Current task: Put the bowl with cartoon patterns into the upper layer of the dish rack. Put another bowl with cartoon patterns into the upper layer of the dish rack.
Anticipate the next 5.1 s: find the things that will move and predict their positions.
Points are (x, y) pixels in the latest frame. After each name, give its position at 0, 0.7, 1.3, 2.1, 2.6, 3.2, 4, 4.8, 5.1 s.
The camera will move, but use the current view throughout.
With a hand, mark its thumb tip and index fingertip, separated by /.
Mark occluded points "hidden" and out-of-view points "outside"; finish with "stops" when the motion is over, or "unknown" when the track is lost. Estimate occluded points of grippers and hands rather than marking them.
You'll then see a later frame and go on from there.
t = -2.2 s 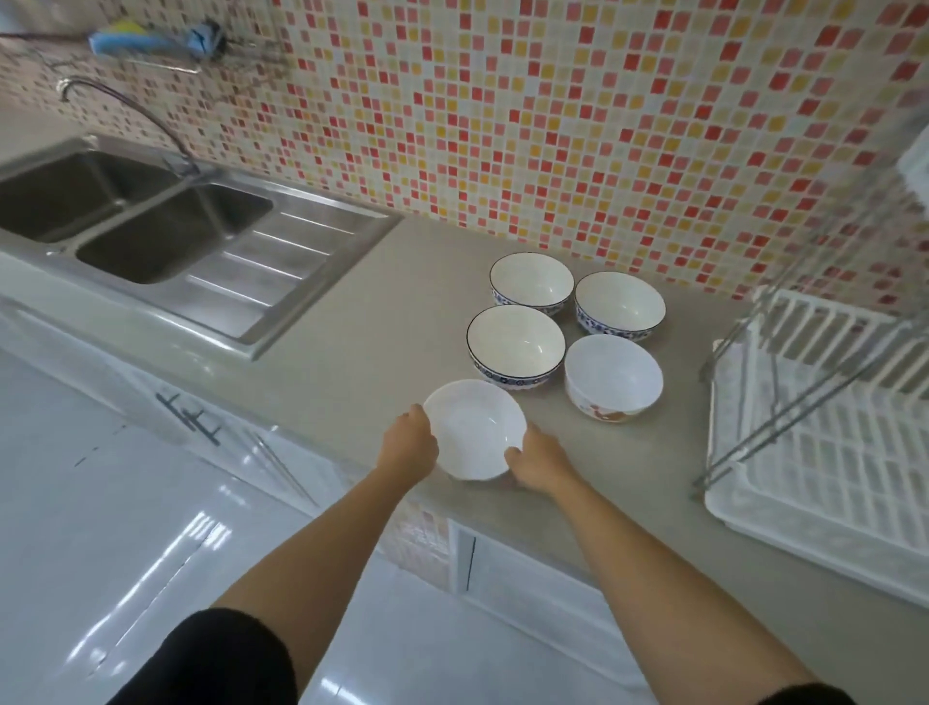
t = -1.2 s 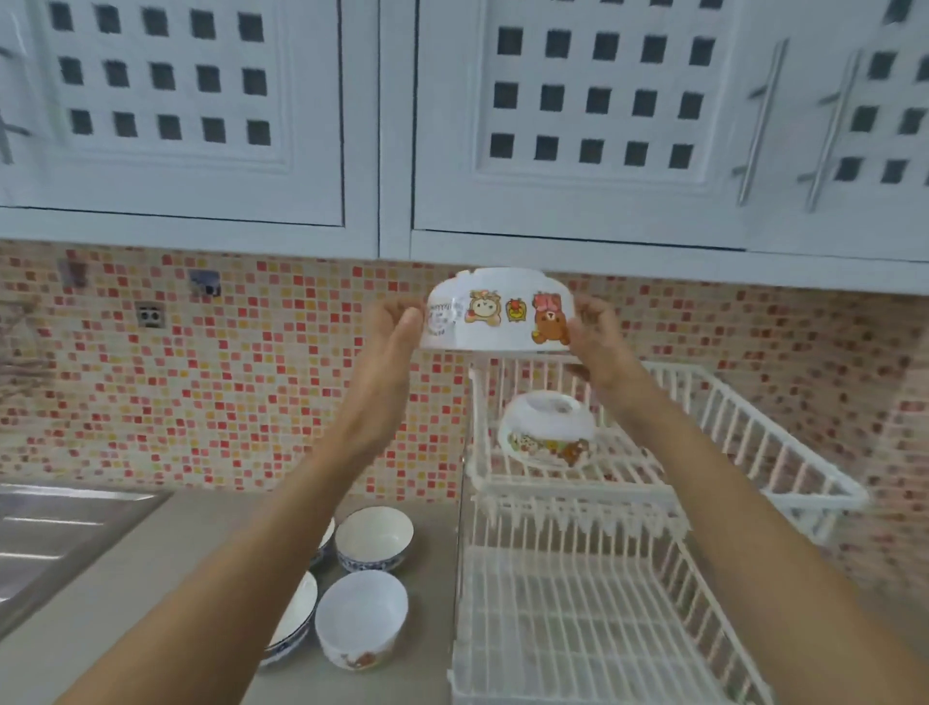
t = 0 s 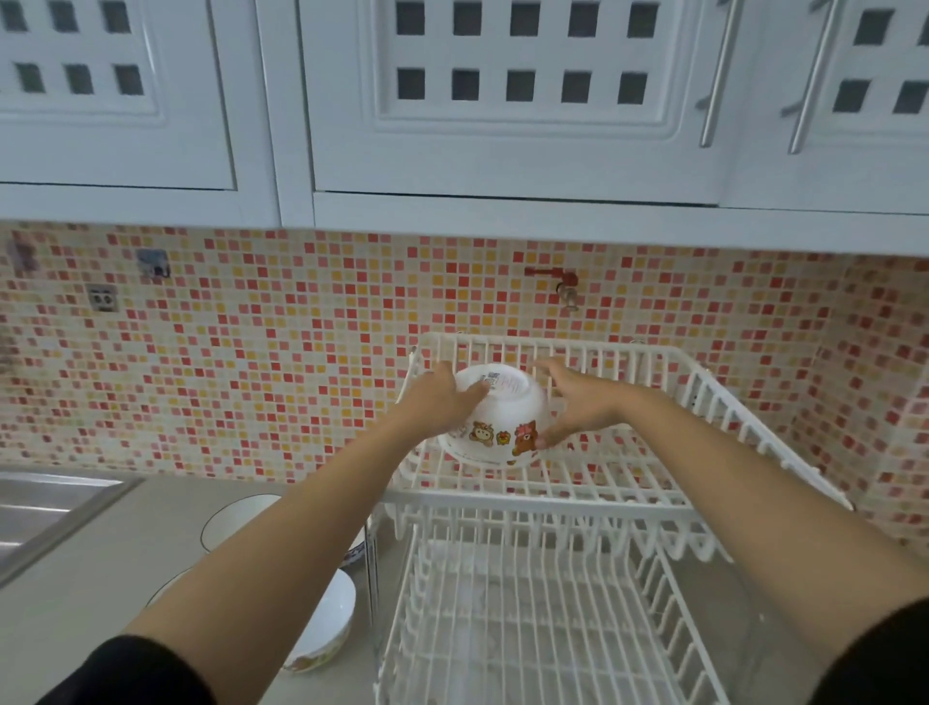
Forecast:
white bowl with cartoon bears: (325, 622) (325, 622) (313, 616) (311, 647) (236, 657) (282, 476) (492, 417) stops
left hand: (485, 375)/(449, 357) (219, 434)/(207, 407) (245, 641)/(244, 648) (233, 669)/(248, 614) (98, 673)/(147, 642) (141, 478)/(163, 437) (451, 411)/(441, 386) (296, 390)/(288, 354) (132, 508)/(136, 467)
right hand: (531, 445)/(527, 356) (244, 406)/(277, 346) (317, 595)/(358, 577) (328, 599)/(321, 637) (190, 669)/(273, 620) (273, 534)/(305, 441) (522, 445)/(538, 383) (357, 390)/(400, 336) (163, 477)/(236, 422)

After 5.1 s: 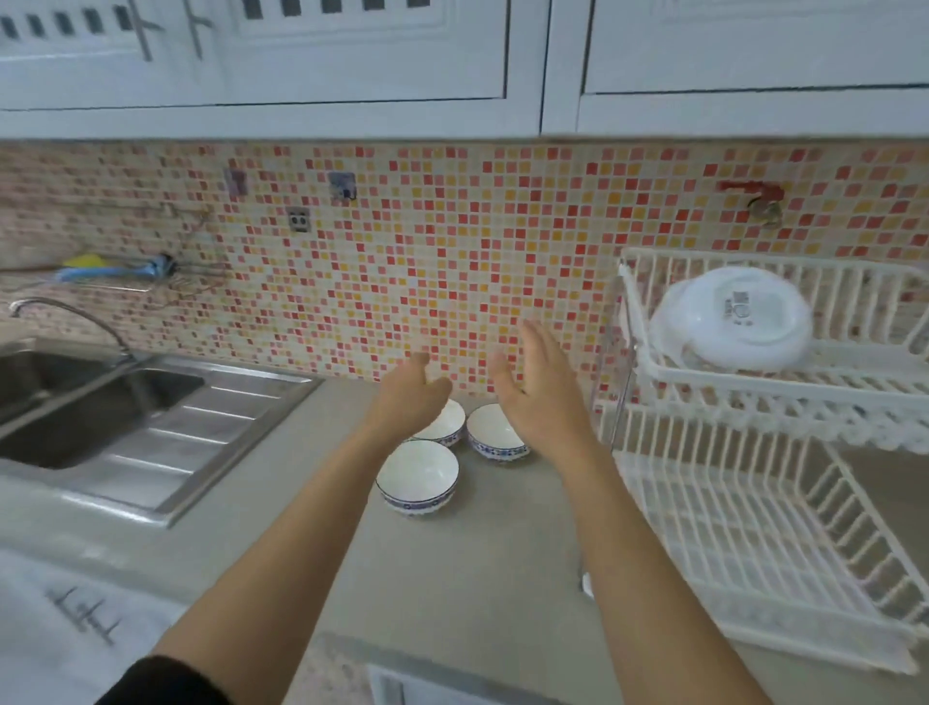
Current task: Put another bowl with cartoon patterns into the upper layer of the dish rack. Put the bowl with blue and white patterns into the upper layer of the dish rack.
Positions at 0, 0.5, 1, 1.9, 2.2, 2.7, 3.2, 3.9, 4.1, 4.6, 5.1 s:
blue and white bowl with dark patterned band: (418, 477) (411, 472) (413, 486) (411, 473) (451, 428) (837, 262) outside (893, 356) (883, 359) (877, 347) (849, 347)
left hand: (445, 375)/(428, 348) (384, 482)/(373, 475) (379, 492)/(370, 482) (362, 466)/(349, 448) (357, 398)/(378, 404) (760, 248)/(758, 209) outside (900, 388)/(857, 312) (893, 393)/(851, 309) (872, 367)/(846, 304) (864, 252)/(860, 212)
right hand: (490, 348)/(520, 312) (425, 467)/(456, 442) (449, 485)/(454, 466) (446, 473)/(463, 456) (520, 410)/(515, 410) outside outside outside/(888, 296) outside/(885, 300) (918, 375)/(876, 304) outside/(922, 244)

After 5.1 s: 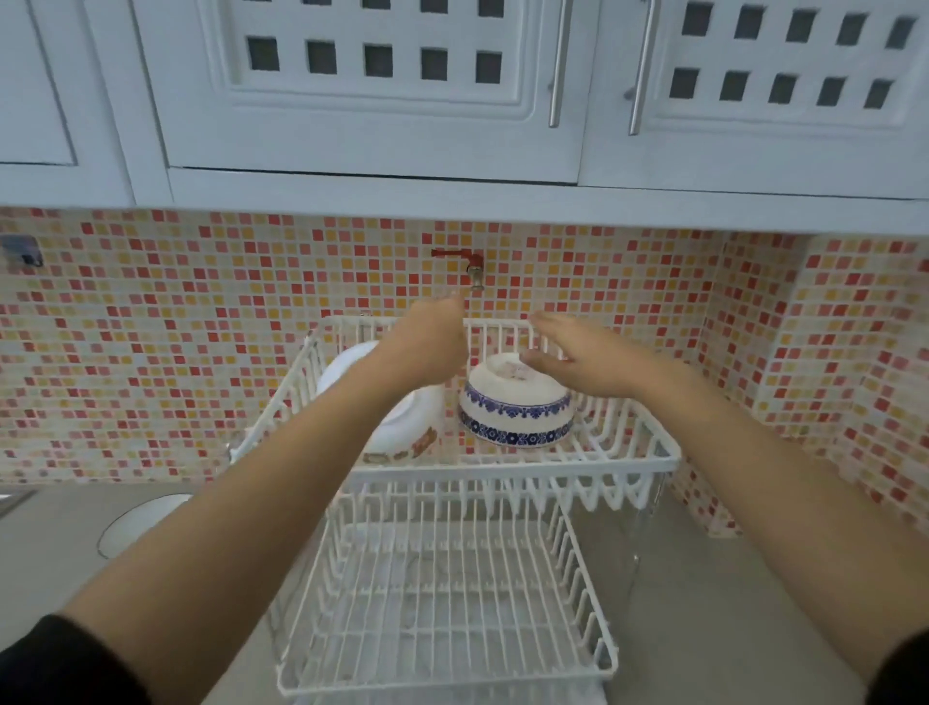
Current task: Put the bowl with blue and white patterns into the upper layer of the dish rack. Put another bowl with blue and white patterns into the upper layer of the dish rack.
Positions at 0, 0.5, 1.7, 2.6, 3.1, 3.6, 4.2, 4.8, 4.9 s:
blue and white floral bowl: (243, 528) (243, 528) (245, 522) (123, 618) outside (307, 293) (550, 325) (521, 369) (518, 373)
left hand: (447, 324)/(454, 285) (108, 412)/(110, 373) (204, 538)/(203, 556) (6, 651)/(32, 618) outside (165, 273)/(249, 293) (557, 330)/(533, 286) (528, 386)/(514, 341) (526, 394)/(517, 353)
right hand: (512, 351)/(519, 310) (137, 424)/(193, 354) (263, 534)/(295, 528) (160, 646)/(198, 592) outside/(32, 448) (342, 323)/(390, 255) (590, 369)/(590, 273) (554, 410)/(539, 322) (553, 414)/(534, 328)

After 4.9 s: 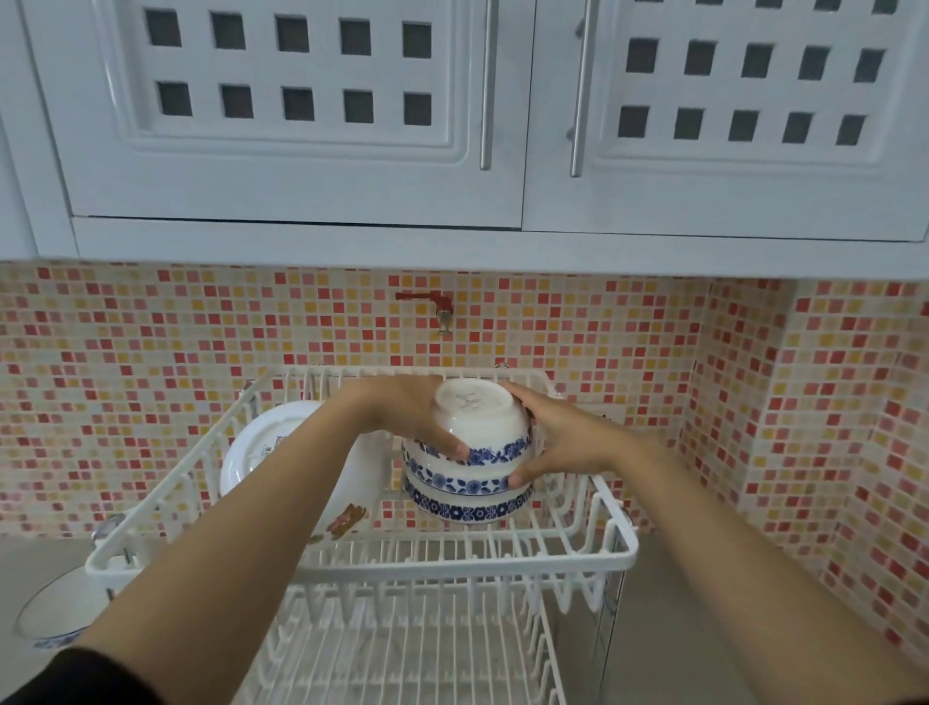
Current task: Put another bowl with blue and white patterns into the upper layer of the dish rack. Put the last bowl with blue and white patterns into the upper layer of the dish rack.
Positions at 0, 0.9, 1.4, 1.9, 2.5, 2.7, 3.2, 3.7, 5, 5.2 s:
blue and white floral bowl: (472, 432) (468, 453) (448, 463) (448, 463) (448, 463) (448, 463) (448, 463) (448, 463) (448, 463) hidden
blue and white floral bowl: (61, 608) (61, 608) (61, 608) (61, 608) (61, 608) (61, 608) (86, 602) outside (421, 401) (476, 449)
left hand: (468, 462)/(468, 410) (458, 405)/(438, 370) (97, 399)/(129, 376) outside outside (4, 625)/outside (29, 638)/(24, 618) outside (371, 458)/(377, 348) (443, 519)/(417, 359)
right hand: (501, 485)/(487, 382) (508, 476)/(499, 396) (195, 423)/(253, 364) outside (65, 616)/(114, 609) (97, 597)/(143, 596) (125, 617)/(142, 612) (6, 680)/(51, 634) (462, 480)/(518, 301) (523, 524)/(543, 347)

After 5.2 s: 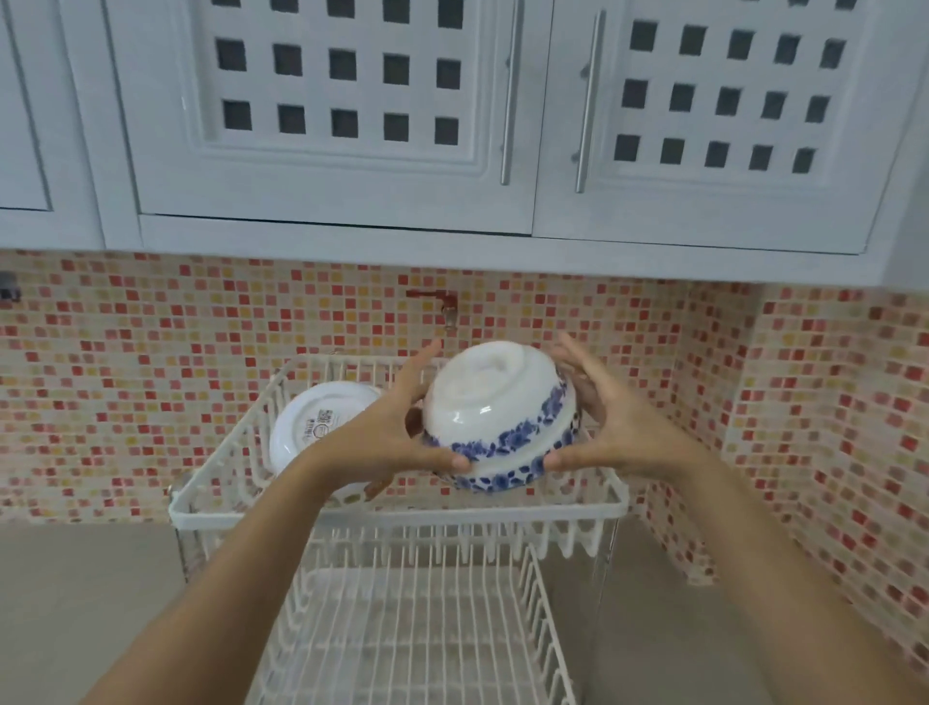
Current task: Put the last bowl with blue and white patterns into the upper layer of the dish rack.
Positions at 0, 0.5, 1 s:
blue and white floral bowl: (499, 416) (485, 427) (481, 438)
left hand: (475, 469)/(446, 343) (482, 486)/(462, 358) (477, 495)/(465, 372)
right hand: (541, 472)/(553, 334) (516, 487)/(513, 360) (518, 493)/(506, 370)

